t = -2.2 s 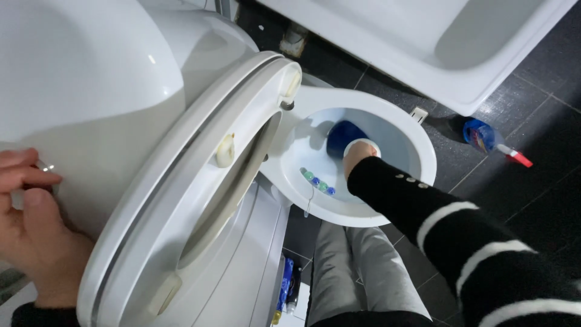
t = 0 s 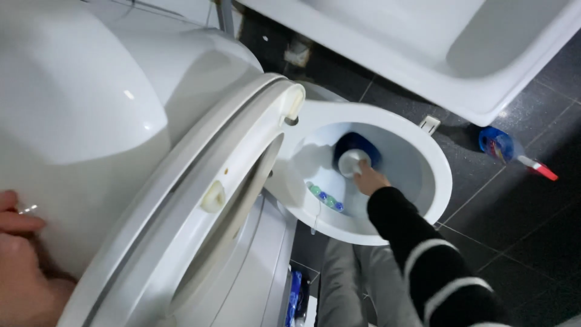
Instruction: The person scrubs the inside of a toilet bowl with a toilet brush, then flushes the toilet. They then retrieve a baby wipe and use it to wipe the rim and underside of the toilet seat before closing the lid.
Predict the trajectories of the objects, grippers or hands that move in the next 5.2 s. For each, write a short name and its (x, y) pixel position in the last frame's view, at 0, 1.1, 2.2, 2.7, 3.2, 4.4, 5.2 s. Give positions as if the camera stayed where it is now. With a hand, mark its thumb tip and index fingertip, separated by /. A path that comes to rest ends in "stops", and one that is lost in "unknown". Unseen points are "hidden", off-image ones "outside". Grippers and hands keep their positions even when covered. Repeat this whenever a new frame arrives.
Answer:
toilet brush with white handle and black bristles: (352, 162) (360, 159) (350, 159) (385, 169) (332, 195) (410, 219) (389, 232)
right hand: (356, 169)/(362, 155) (363, 175)/(363, 166) (350, 171)/(357, 155) (403, 183)/(388, 158) (343, 221)/(350, 198) (422, 232)/(422, 218) (409, 250)/(405, 221)

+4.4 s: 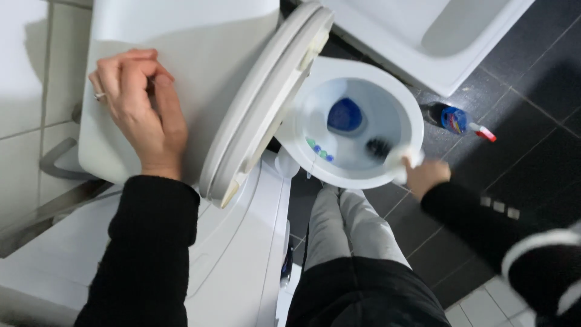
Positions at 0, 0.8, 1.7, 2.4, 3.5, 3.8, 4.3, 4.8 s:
toilet brush with white handle and black bristles: (396, 159) (380, 169) (386, 165) (358, 119) (326, 130) (356, 114) (331, 138) (339, 115)
left hand: (157, 77)/(162, 84) (153, 81)/(162, 85) (166, 75)/(164, 88) (164, 74)/(171, 80) (170, 72)/(170, 85) (166, 75)/(170, 86) stops
right hand: (406, 166)/(405, 159) (395, 180)/(392, 161) (389, 180)/(387, 189) (361, 139)/(355, 141) (326, 144)/(336, 148) (361, 132)/(358, 136) (338, 156)/(341, 155) (347, 129)/(340, 135)

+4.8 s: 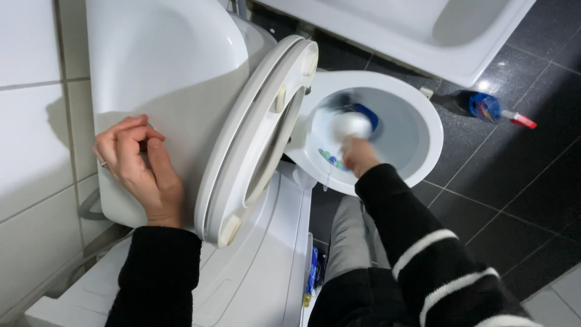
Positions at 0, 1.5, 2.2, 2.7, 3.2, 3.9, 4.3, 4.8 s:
toilet brush with white handle and black bristles: (350, 124) (343, 130) (340, 140) (337, 138) (348, 139) (340, 153) (376, 161) (393, 145)
right hand: (359, 138)/(352, 145) (343, 155)/(346, 149) (344, 156)/(351, 158) (344, 157)/(349, 150) (347, 156)/(355, 155) (347, 174)/(353, 160) (387, 177)/(384, 169) (391, 149)/(385, 152)

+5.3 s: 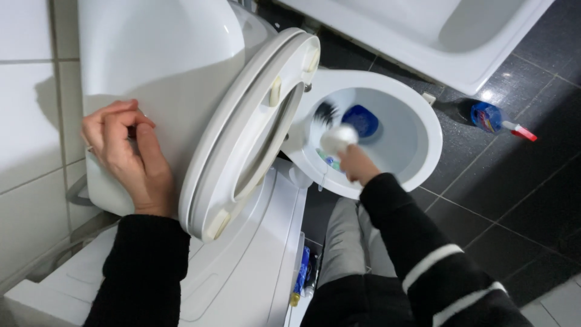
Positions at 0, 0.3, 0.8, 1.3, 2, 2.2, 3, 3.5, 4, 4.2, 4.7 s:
toilet brush with white handle and black bristles: (337, 134) (390, 156) (379, 134) (383, 133) (360, 160) (339, 147) (398, 174) (352, 166) (359, 163) (375, 168) (374, 170)
toilet rim block with blue and green balls: (330, 161) (330, 161) (330, 161) (330, 161) (330, 161) (330, 161) (402, 155) (408, 147) stops
right hand: (346, 153)/(349, 150) (389, 160)/(385, 159) (370, 154)/(367, 155) (385, 155)/(384, 149) (374, 176)/(377, 167) (348, 159)/(356, 157) (423, 182)/(410, 174) (370, 176)/(372, 169) (378, 169)/(378, 163) (393, 168)/(388, 156) (390, 168)/(380, 152)

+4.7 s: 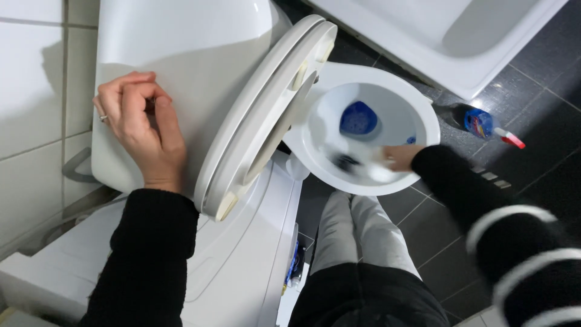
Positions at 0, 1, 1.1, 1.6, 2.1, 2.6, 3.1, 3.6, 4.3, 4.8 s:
toilet brush with white handle and black bristles: (372, 166) (366, 166) (395, 163) (396, 162) (386, 166) (357, 158) (400, 158) (418, 184) (417, 173) (410, 162)
left hand: (157, 97)/(165, 103) (159, 97)/(166, 103) (161, 97)/(165, 104) (156, 97)/(163, 103) (158, 98)/(164, 104) (156, 101)/(166, 104) (151, 108)/(153, 102) (136, 119)/(153, 105) (161, 132)/(159, 108) (161, 134)/(156, 106)
right hand: (389, 165)/(380, 149) (385, 165)/(383, 153) (407, 166)/(399, 150) (408, 166)/(402, 153) (402, 171)/(394, 159) (371, 179)/(367, 163) (409, 181)/(415, 179) (433, 204)/(432, 207) (431, 196)/(435, 191) (423, 185)/(428, 179)

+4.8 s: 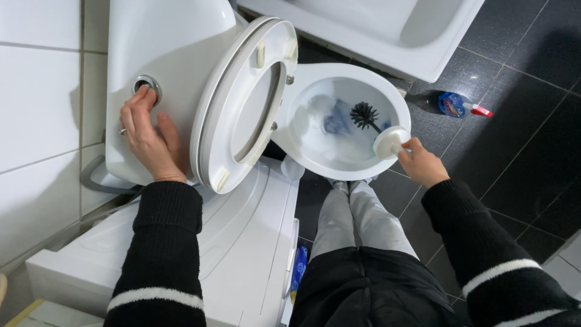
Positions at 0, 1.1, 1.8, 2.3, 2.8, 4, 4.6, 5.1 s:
toilet brush with white handle and black bristles: (385, 136) (362, 154) (371, 124) (319, 147) (367, 144) (379, 175) stops
left hand: (161, 113)/(156, 95) (162, 112)/(155, 93) (161, 112)/(153, 92) (161, 112)/(155, 93) (160, 116)/(149, 92) (161, 131)/(147, 100) (148, 127)/(138, 107) (107, 189)/(107, 178)
right hand: (400, 153)/(405, 149) (372, 174)/(370, 165) (373, 130)/(371, 130) (327, 159)/(333, 154) (380, 164)/(379, 153) (391, 201)/(391, 188) (391, 200)/(391, 189) (397, 194)/(397, 183)

